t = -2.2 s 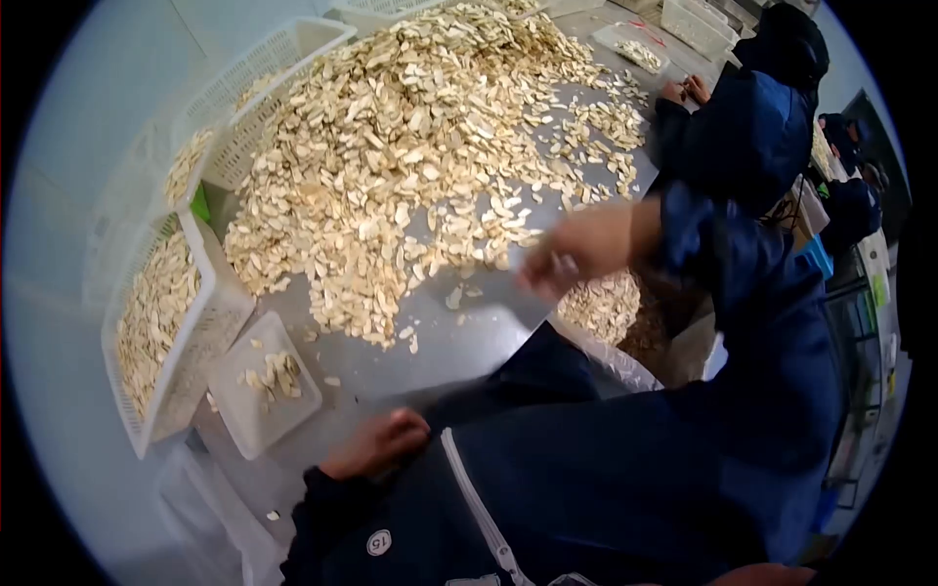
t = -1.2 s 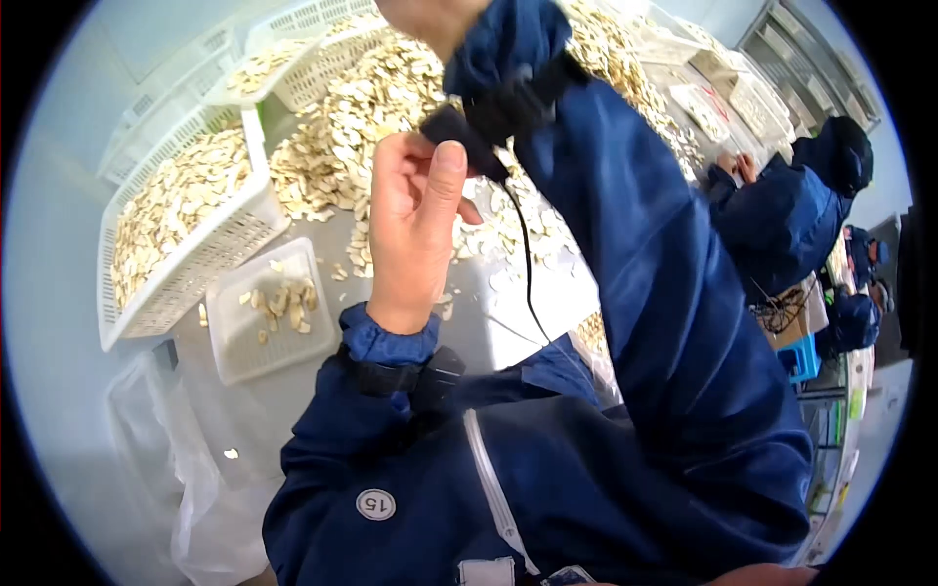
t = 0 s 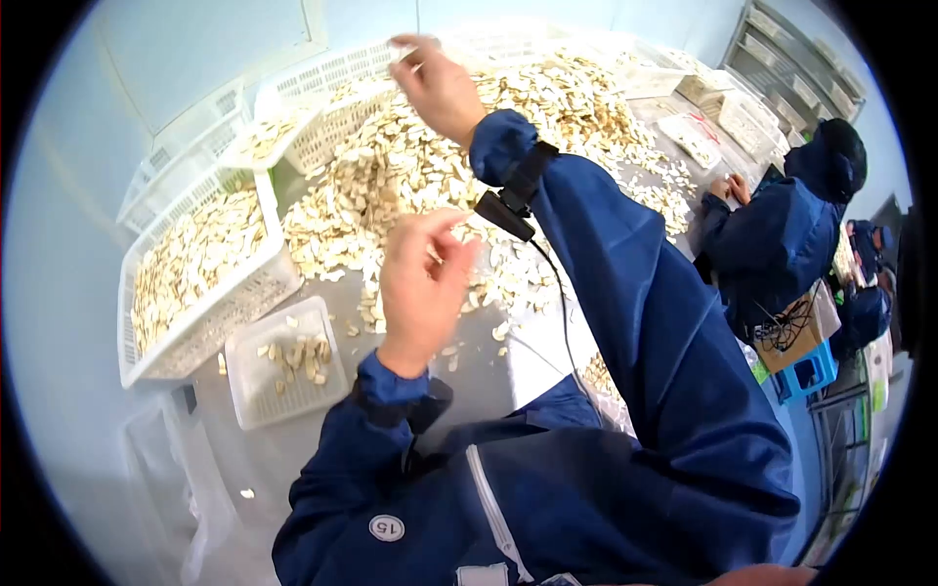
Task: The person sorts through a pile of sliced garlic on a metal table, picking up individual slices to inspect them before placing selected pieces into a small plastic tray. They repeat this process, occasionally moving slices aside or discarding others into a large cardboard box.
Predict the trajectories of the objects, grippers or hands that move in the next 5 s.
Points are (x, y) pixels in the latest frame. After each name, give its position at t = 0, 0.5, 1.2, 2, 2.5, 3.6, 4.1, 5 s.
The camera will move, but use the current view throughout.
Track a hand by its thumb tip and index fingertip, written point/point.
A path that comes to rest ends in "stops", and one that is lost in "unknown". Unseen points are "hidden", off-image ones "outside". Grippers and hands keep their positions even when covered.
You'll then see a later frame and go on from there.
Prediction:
left hand: (477, 242)/(463, 212) (591, 289)/(620, 284) (425, 474)/(423, 478) unknown
right hand: (395, 71)/(397, 48) (384, 149)/(368, 119) (552, 436)/(542, 433) (606, 444)/(595, 449) (630, 472)/(604, 478) (601, 478)/(587, 484) (624, 483)/(615, 493) (499, 247)/(481, 245)

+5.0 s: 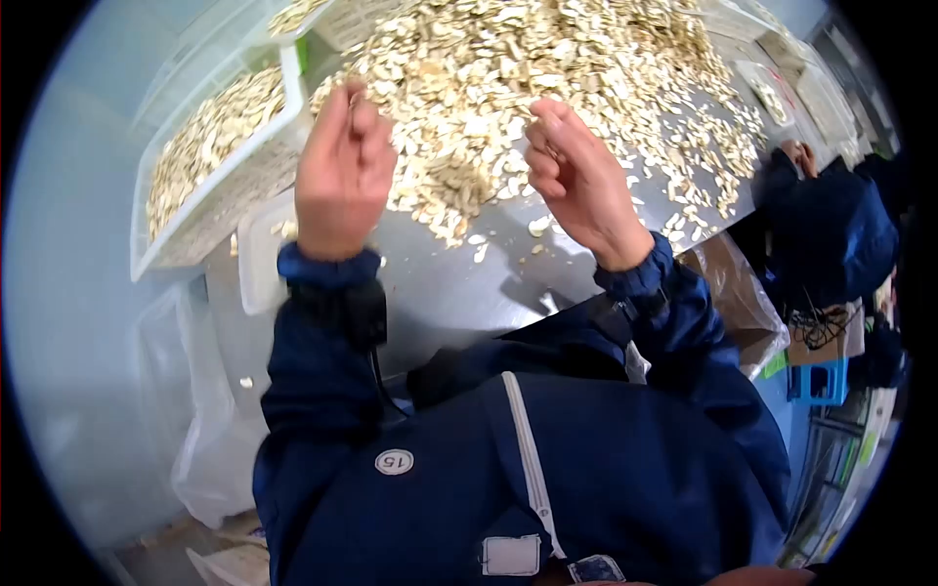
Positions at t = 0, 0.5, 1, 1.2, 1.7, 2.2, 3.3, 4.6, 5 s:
left hand: (331, 95)/(359, 91) (351, 57)/(370, 45) (664, 421)/(689, 424) (574, 326)/(582, 350) (528, 332)/(541, 314) (415, 345)/(435, 339) (523, 310)/(537, 309) (490, 244)/(506, 250) (565, 230)/(568, 223)
right hand: (550, 113)/(528, 109) (402, 44)/(397, 35) outside (491, 111)/(481, 98) (556, 144)/(541, 146) (685, 212)/(659, 216) (688, 205)/(673, 193) (528, 195)/(508, 177) (458, 135)/(447, 107)

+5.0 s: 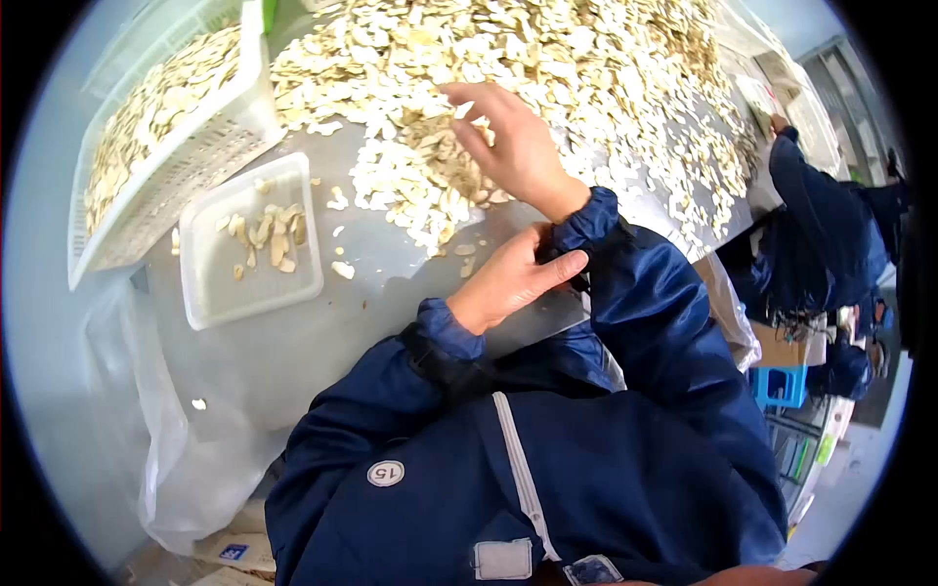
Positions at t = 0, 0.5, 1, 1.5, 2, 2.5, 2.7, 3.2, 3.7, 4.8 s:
left hand: (581, 257)/(578, 243) (582, 291)/(571, 274) (533, 248)/(542, 259) (520, 231)/(533, 243) (522, 235)/(534, 251) (526, 238)/(536, 253) (531, 243)/(538, 257) (574, 316)/(579, 306) (579, 337)/(580, 299) (518, 238)/(538, 238)
right hand: (460, 125)/(451, 88) (479, 184)/(450, 150) (497, 178)/(484, 155) (481, 169)/(479, 160) (476, 156)/(478, 147) (347, 151)/(335, 122) (428, 131)/(420, 99) (603, 147)/(611, 126) (499, 132)/(484, 130) (559, 109)/(556, 107)

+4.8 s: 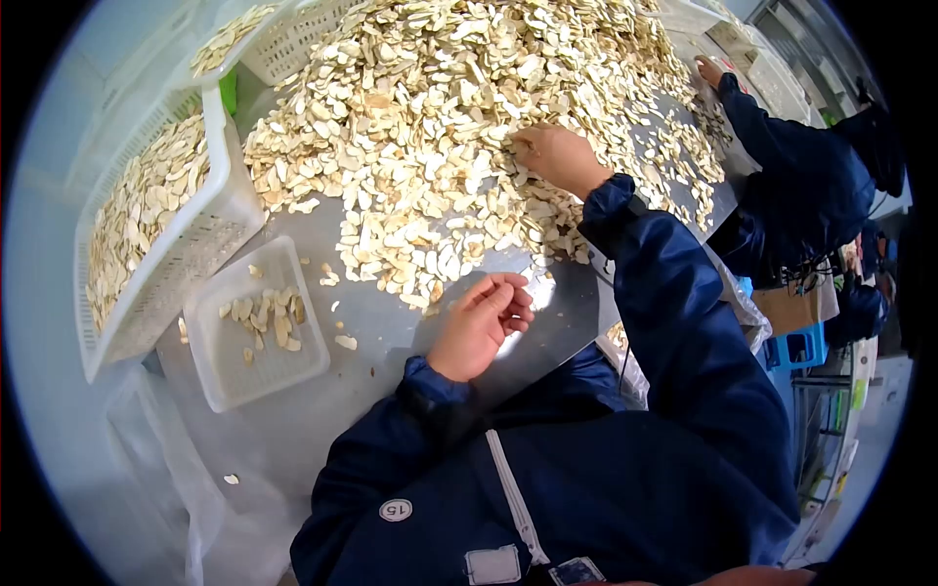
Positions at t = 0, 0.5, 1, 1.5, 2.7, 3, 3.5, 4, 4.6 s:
small handful of garlic slices: hidden hidden (485, 282) (488, 309) (523, 337) (531, 344) (531, 344) (491, 319) (489, 316)
left hand: (503, 286)/(523, 282) (488, 278)/(508, 274) (451, 257)/(499, 250) (488, 281)/(503, 276) (539, 311)/(556, 298) (560, 345)/(572, 332) (555, 340)/(572, 334) (495, 278)/(515, 281) (497, 283)/(511, 281)
right hand: (522, 146)/(520, 143) (488, 158)/(477, 149) (517, 239)/(508, 224) (560, 274)/(555, 260) (581, 178)/(571, 161) (535, 148)/(530, 133) (555, 191)/(552, 183) (554, 233)/(553, 219) (586, 212)/(582, 201)

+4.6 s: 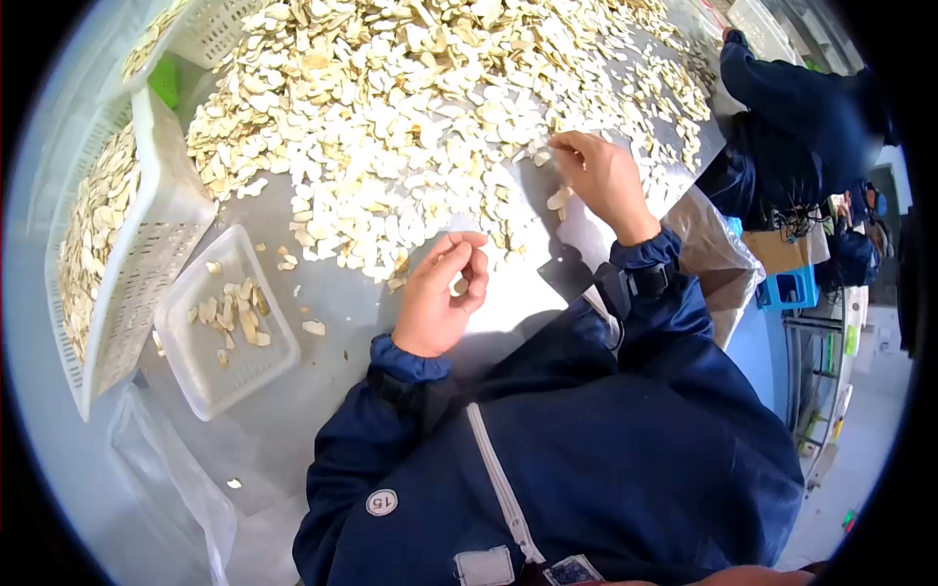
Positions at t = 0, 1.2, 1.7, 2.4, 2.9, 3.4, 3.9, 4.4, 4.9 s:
right hand: (562, 156)/(557, 144) (507, 153)/(509, 147) (581, 202)/(578, 194) (608, 173)/(599, 159) (579, 119)/(581, 118) (582, 161)/(579, 148) (602, 134)/(596, 122) (578, 111)/(571, 94) (558, 173)/(546, 149)

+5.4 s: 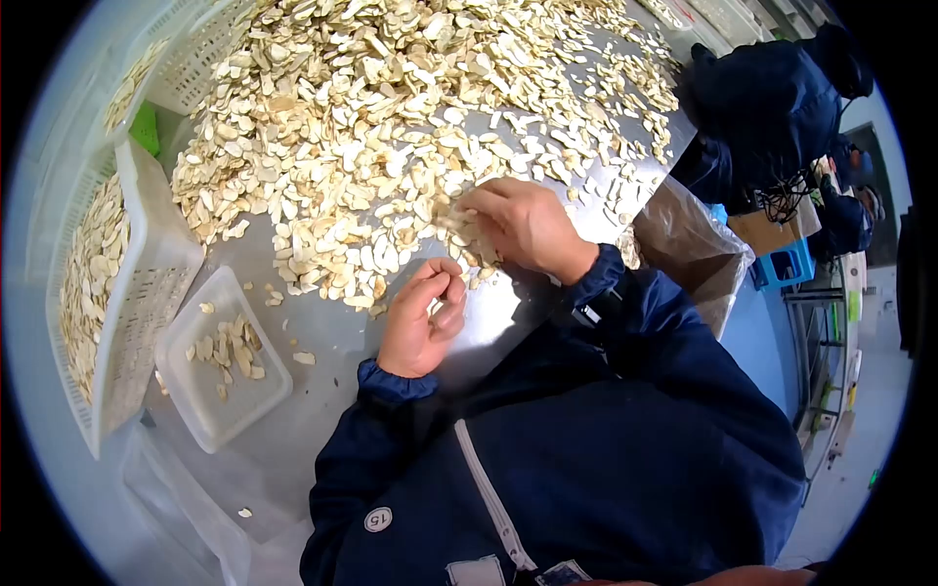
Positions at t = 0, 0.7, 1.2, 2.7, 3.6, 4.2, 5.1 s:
small handful of garlic slices: (435, 306) (435, 306) (437, 307) (455, 312) stops
pale garlic slice: hidden hidden hidden hidden (570, 184) (487, 259) hidden
left hand: (443, 278)/(454, 270) (444, 275)/(453, 271) (445, 275)/(455, 273) (441, 263)/(484, 280) (454, 275)/(473, 287) (437, 260)/(478, 274) (460, 281)/(476, 280)
right hand: (484, 219)/(472, 202) (494, 185)/(492, 175) (500, 201)/(498, 188) (466, 253)/(460, 234) (583, 185)/(583, 178) (534, 253)/(515, 235) (572, 171)/(570, 151)

